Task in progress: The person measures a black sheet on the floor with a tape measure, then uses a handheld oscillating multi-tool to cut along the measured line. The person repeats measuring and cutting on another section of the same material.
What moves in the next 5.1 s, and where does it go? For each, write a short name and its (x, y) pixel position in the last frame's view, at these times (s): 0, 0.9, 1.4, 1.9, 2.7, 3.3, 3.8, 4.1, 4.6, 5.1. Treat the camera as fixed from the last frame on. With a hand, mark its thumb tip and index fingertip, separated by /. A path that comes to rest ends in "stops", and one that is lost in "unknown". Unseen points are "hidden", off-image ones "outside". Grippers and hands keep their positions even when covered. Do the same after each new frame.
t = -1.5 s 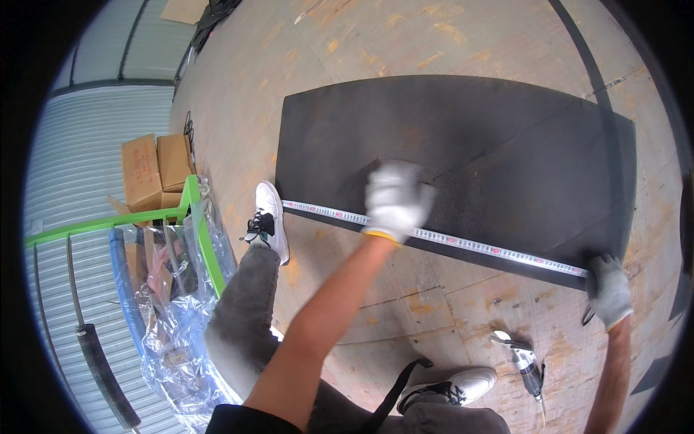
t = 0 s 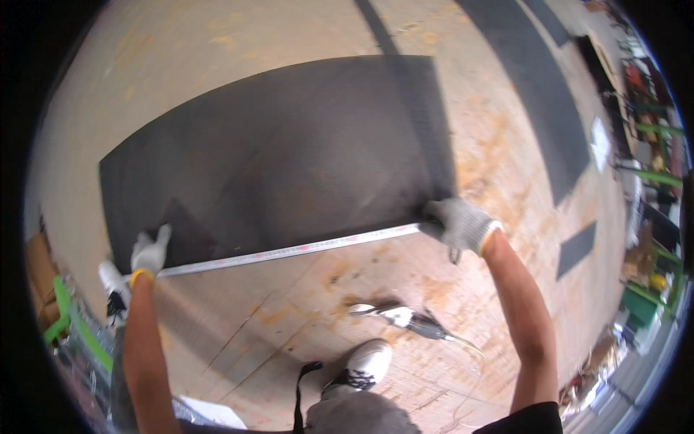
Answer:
green tape measure: (433, 225) (470, 211) (442, 221) (450, 217) (461, 214) (462, 212) stops
silver and black power cutter: (406, 318) (406, 318) (406, 318) (406, 318) (406, 318) (406, 318) (403, 321) (387, 325) (385, 323) (379, 319)
left hand: (166, 225)/(143, 231) (414, 229)/(420, 222) (410, 227)/(419, 219) (418, 226)/(420, 218) (435, 222)/(430, 218) (439, 222)/(432, 216) stops
right hand: (429, 224)/(432, 217) (463, 212)/(471, 208) (468, 211)/(478, 201) (450, 229)/(460, 218) (465, 228)/(458, 223) (423, 305)/(431, 282) (405, 352)/(407, 336) (382, 339)/(384, 340) (379, 336)/(384, 337) (372, 331)/(379, 330)

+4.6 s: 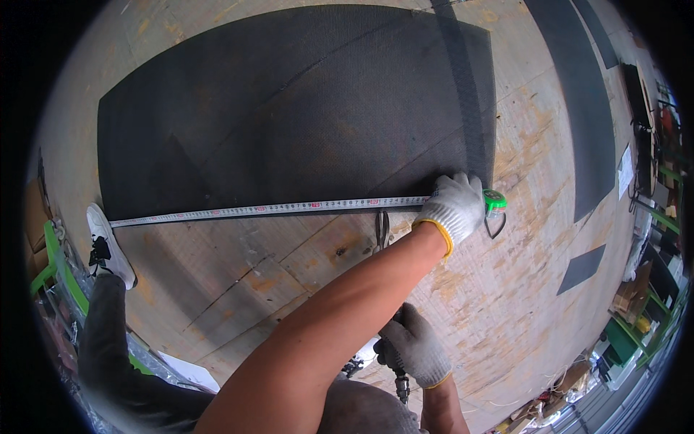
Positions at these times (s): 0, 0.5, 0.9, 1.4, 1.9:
silver and black power cutter: (393, 309) (386, 303) (384, 296) (382, 289) (378, 276)
left hand: (464, 209)/(459, 197) (464, 208)/(459, 195) (463, 209)/(459, 196) (461, 209)/(459, 196) (440, 195)/(449, 192)
right hand: (382, 322)/(386, 323) (375, 315)/(381, 314) (373, 308)/(378, 307) (372, 304)/(374, 301) (370, 302)/(370, 296)

